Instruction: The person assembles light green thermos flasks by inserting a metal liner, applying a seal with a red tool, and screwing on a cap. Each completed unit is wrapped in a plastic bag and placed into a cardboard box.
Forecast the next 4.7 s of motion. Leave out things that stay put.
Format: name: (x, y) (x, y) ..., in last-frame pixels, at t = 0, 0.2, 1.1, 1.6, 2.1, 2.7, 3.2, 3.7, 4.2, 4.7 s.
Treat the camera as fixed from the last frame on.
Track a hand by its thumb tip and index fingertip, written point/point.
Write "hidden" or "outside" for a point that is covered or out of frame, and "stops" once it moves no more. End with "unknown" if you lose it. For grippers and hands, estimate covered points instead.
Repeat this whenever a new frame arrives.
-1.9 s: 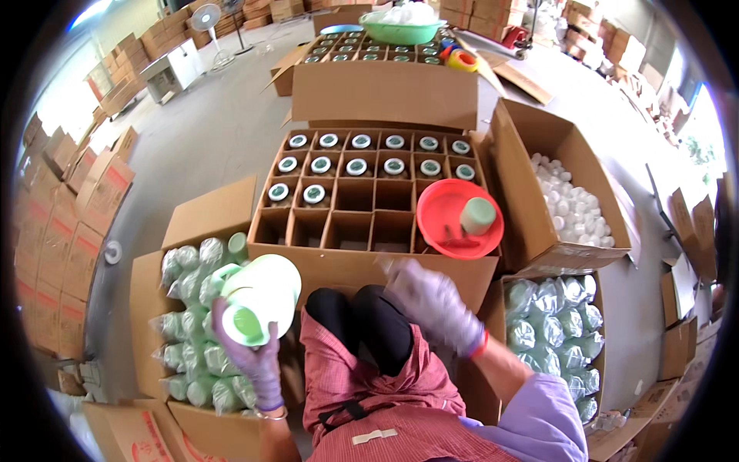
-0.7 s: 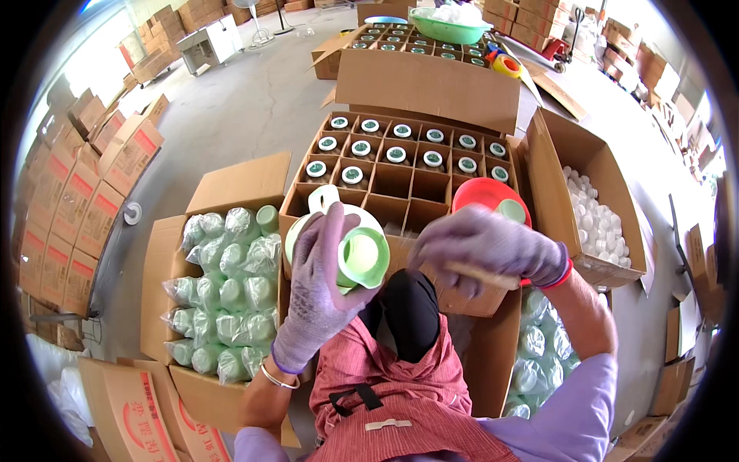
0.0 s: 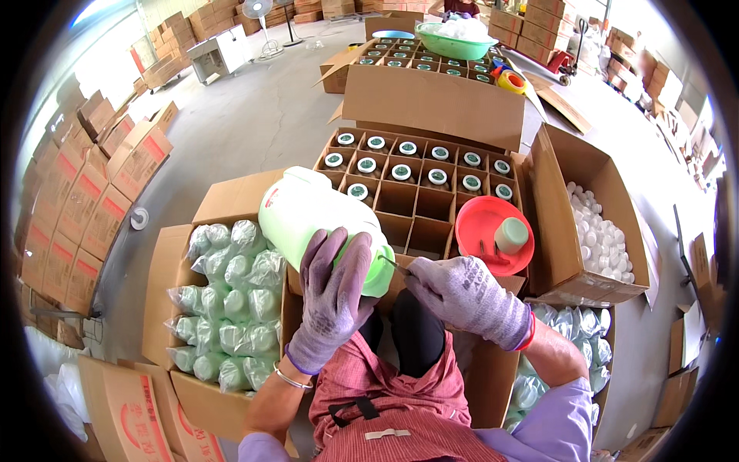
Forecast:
light green thermos flask: (321, 225) (315, 227) (375, 243) (333, 219) (338, 221) (399, 335) (387, 365) (388, 359) stops
round green thermos base with black plug: hidden hidden hidden hidden hidden (385, 288) (377, 323) (382, 324) (382, 324) (348, 261)
small knife with pale handle: (398, 267) (459, 338) (489, 239) stops
left hand: (367, 287)/(365, 238) (369, 284)/(364, 249) (407, 296)/(384, 269) (373, 273)/(340, 246) (380, 268)/(332, 231) (359, 364)/(357, 344) (347, 311)/(363, 299) (328, 308)/(346, 302) (340, 327)/(344, 302) (309, 267)/(351, 257)
right hand: (411, 284)/(423, 281) (398, 295)/(406, 304) (433, 233)/(436, 214) (400, 338)/(400, 325) (382, 328)/(394, 317) (396, 302)/(399, 296) (403, 340)/(401, 322) (433, 309)/(436, 292) (428, 327)/(428, 298) (368, 302)/(360, 261)

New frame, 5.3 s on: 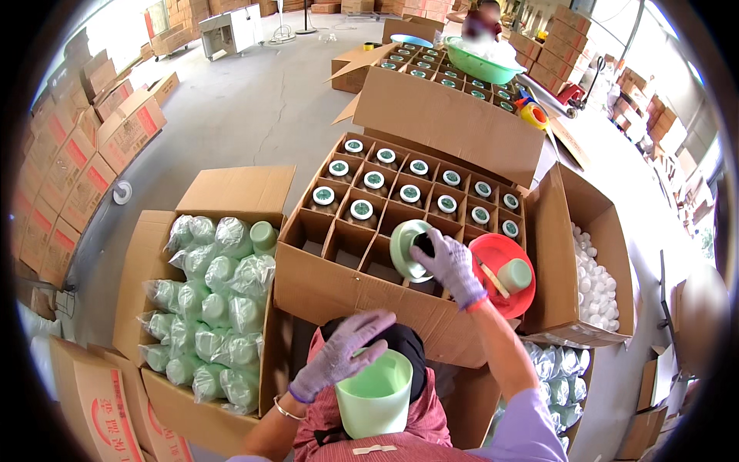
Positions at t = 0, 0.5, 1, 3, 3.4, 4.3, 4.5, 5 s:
light green thermos flask: (374, 395) (374, 395) (374, 395) (338, 378) (369, 362) (387, 403) stops
round green thermos base with black plug: (413, 251) (439, 243) (439, 243) (439, 243) (439, 243) (406, 282) (408, 307) (398, 310)
shiny metal thermos liner: (361, 211) (366, 210) (355, 240) (370, 377) (375, 380) (389, 387) stops
left hand: (387, 352)/(393, 323) (378, 327)/(385, 315) (321, 246)/(359, 240) (323, 371)/(332, 359) (356, 347)/(356, 328) (413, 321)/(405, 275) (404, 348)/(410, 304) (398, 347)/(394, 303)
right hand: (410, 253)/(429, 232) (355, 224)/(350, 208) (378, 255)/(365, 217) (358, 422)/(369, 344) (390, 409)/(400, 378) (404, 284)/(407, 261) (410, 294)/(396, 294) (396, 320)/(395, 296)

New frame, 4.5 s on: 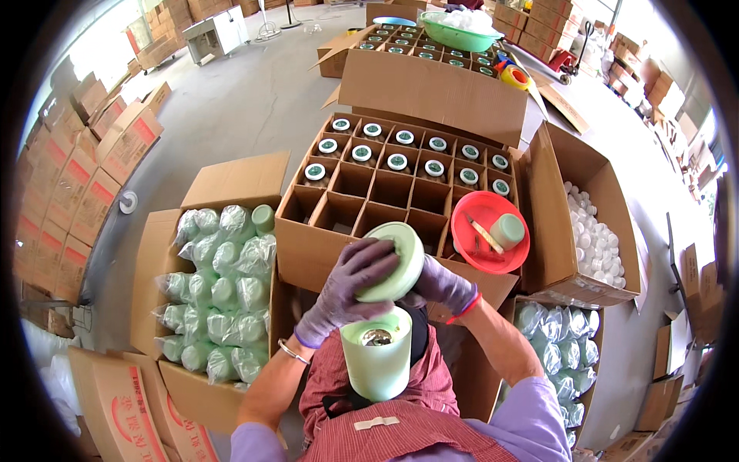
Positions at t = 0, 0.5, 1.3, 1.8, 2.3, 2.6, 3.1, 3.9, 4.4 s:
light green thermos flask: (376, 356) (376, 356) (378, 370) (402, 378) (404, 381) (412, 344) (417, 348) (353, 323) (345, 320)
round green thermos base with black plug: (393, 262) (382, 264) (378, 341) (440, 367) (440, 366) (456, 343) (426, 331) (382, 311) (368, 307)
left hand: (389, 300)/(391, 257) (382, 298)/(376, 258) (375, 370)/(376, 328) (379, 349)/(383, 346) (382, 372)/(393, 358) (388, 341)/(395, 326) (373, 316)/(379, 309) (298, 299)/(304, 293) (301, 297)/(309, 300)
right hand: (394, 251)/(382, 253) (379, 273)/(379, 254) (367, 319)/(360, 312) (446, 383)/(461, 367) (451, 380)/(452, 349) (454, 314)/(438, 302) (446, 314)/(450, 287) (481, 250)/(484, 252) (480, 259)/(474, 254)

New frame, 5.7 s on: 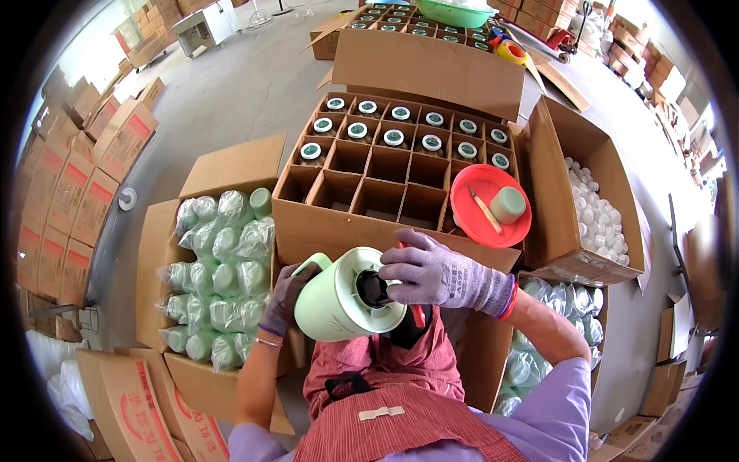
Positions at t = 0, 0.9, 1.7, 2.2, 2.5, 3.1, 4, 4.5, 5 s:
light green thermos flask: (343, 297) (355, 335) (317, 264) (342, 260) (333, 258) (342, 249) (318, 220) (360, 240) (407, 303)
red two-pronged tool: (413, 303) (455, 210) (484, 224) stops
light green cup cap: (508, 204) (508, 204) (508, 204) (508, 204) (508, 204) (508, 204) (416, 228) (427, 260) (402, 239)
white plastic stopper: hidden hidden hidden (438, 253) (435, 255) (410, 241) hidden hidden hidden
left hand: (315, 266)/(325, 272) (329, 333)/(342, 301) (321, 297)/(328, 287) (341, 297)/(345, 287) (335, 304)/(342, 288) (334, 286)/(339, 280) (312, 277)/(314, 262) (326, 278)/(340, 271) (359, 311)/(363, 285)
right hand: (405, 295)/(397, 291) (449, 224)/(457, 216) (572, 229)/(579, 221) (421, 275)/(444, 234) (403, 283)/(435, 207) (424, 241)/(421, 193) (421, 233)/(421, 193) (422, 283)/(412, 293) (415, 214)/(388, 219)

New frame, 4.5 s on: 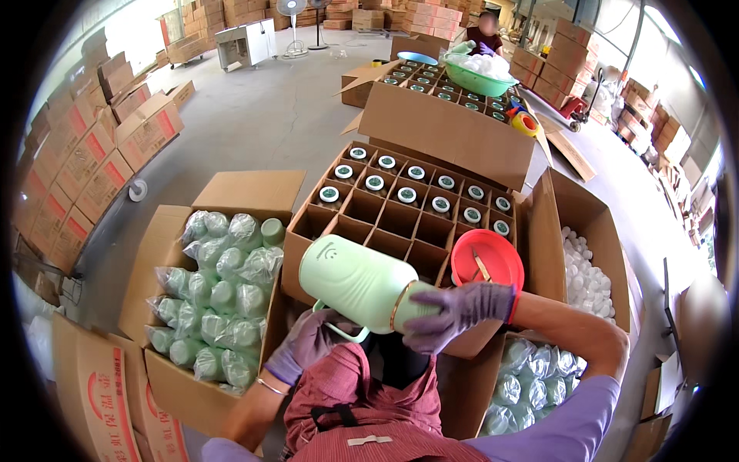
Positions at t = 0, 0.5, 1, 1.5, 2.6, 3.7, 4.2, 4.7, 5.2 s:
light green thermos flask: (358, 285) (394, 349) (371, 380) (371, 380) (371, 380) (282, 348) (160, 258) (183, 249) (201, 227)
light green cup cap: (420, 308) (398, 289) (375, 336) (375, 336) (375, 336) (227, 328) (146, 240) (176, 233) (198, 216)
clear plastic bag: (239, 230) (239, 230) (236, 230) (237, 206) (352, 290) (270, 346) (157, 254) (181, 244) (200, 222)
left hand: (326, 313)/(340, 309) (350, 349)/(358, 325) (250, 245)/(232, 238) (216, 208)/(220, 210) (321, 327)/(327, 318) (263, 383)/(273, 371) (178, 268)/(174, 265) (192, 271)/(189, 274) (239, 243)/(237, 241)
right hand: (413, 328)/(405, 335) (414, 268)/(388, 270) (386, 295)/(374, 292) (364, 289)/(359, 270) (410, 324)/(413, 316) (344, 355)/(334, 344) (294, 258)/(286, 236) stops

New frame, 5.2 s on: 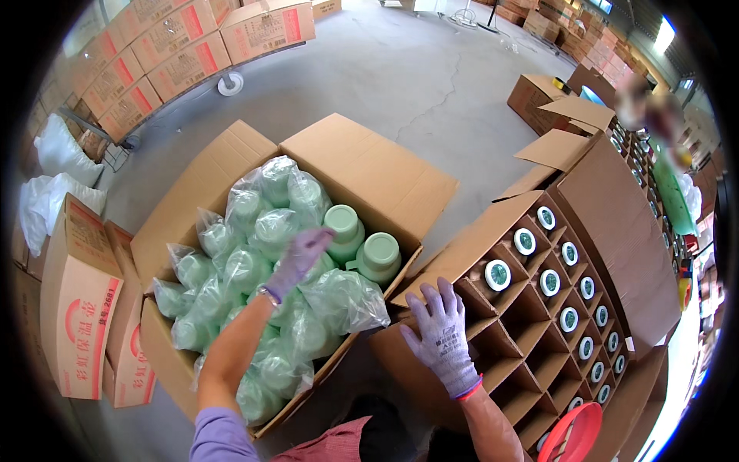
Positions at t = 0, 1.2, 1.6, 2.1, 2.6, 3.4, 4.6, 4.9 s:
small knife with pale handle: (562, 445) (562, 445) (562, 445) (562, 445) outside outside outside hidden
light green thermos flask: (344, 243) outside outside outside outside outside (469, 457) outside
light green cup cap: (341, 222) outside outside outside hidden hidden hidden hidden
left hand: (323, 241)/(321, 232) outside outside/(424, 461) outside outside outside outside outside
right hand: (404, 329)/(410, 296) outside outside (584, 420)/(593, 415) (567, 407)/(566, 405) outside outside outside

